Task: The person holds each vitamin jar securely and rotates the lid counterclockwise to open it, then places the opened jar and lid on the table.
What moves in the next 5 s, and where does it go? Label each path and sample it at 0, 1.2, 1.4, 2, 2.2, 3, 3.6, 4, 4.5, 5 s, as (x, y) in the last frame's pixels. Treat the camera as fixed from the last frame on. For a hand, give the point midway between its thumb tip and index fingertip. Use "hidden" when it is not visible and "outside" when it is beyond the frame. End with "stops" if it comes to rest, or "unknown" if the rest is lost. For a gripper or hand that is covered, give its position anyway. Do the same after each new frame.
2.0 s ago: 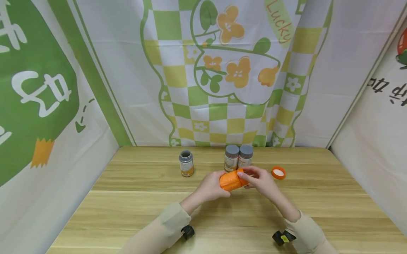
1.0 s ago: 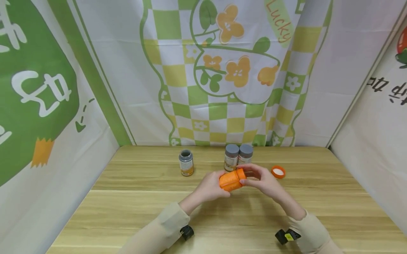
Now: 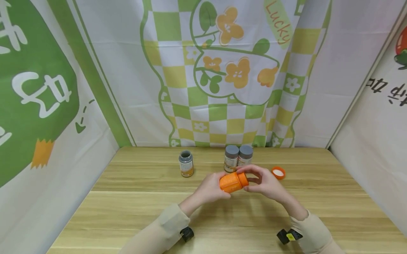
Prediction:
right hand: (235, 179) (234, 172) (234, 172) (233, 173) (234, 173) (235, 179) (236, 176) (237, 170) stops

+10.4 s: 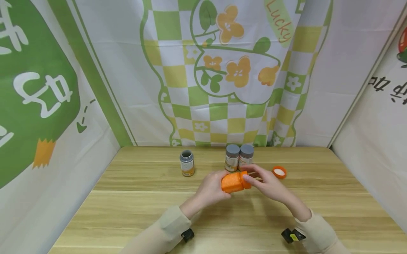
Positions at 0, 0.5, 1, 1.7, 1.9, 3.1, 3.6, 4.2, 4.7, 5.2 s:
right hand: (236, 172) (237, 173) (236, 175) (237, 177) (237, 178) (238, 181) (238, 181) (239, 179) (239, 174) (240, 174)

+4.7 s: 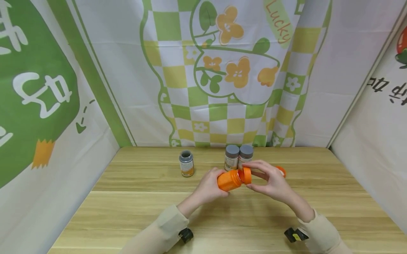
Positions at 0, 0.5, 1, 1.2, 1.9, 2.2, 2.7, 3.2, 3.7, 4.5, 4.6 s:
orange vitamin jar: (229, 181) (228, 178) (226, 177) (225, 177) (221, 175) (219, 174) (214, 172) (209, 170) (205, 170) (197, 169) (197, 169)
orange lid with white liner: (247, 176) (248, 176) (249, 175) (249, 176) (250, 176) (251, 176) (255, 177) (257, 179) (260, 182) (267, 183) (268, 184)
left hand: (223, 184) (221, 182) (220, 181) (220, 180) (217, 178) (216, 177) (211, 174) (207, 174) (204, 174) (197, 171) (196, 171)
right hand: (239, 175) (239, 174) (241, 174) (241, 174) (242, 175) (244, 175) (247, 175) (250, 177) (252, 179) (259, 180) (260, 181)

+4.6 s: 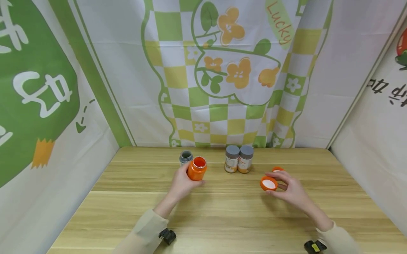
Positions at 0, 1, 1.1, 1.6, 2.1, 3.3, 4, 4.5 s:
orange vitamin jar: (197, 169) (189, 168) (188, 168) (186, 170) (184, 170) (182, 174) stops
orange lid with white liner: (268, 184) (276, 185) (277, 185) (280, 184) (283, 184) (288, 186) (285, 187) (285, 187)
left hand: (196, 171) (187, 171) (186, 171) (184, 171) (182, 171) (180, 174) stops
right hand: (260, 181) (266, 183) (266, 183) (269, 182) (273, 183) (277, 183) (274, 185) (274, 186)

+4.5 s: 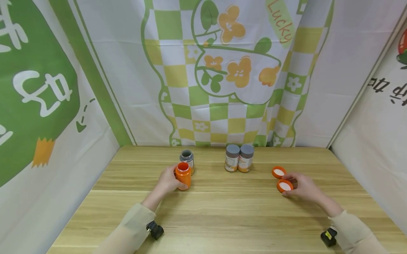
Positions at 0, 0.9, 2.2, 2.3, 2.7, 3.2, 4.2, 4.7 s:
left hand: (180, 175) (182, 177) (182, 177) (182, 176) (181, 175) (178, 174) (176, 174) (195, 177)
right hand: (275, 185) (274, 185) (274, 185) (274, 185) (274, 185) (276, 183) (277, 185) (266, 186)

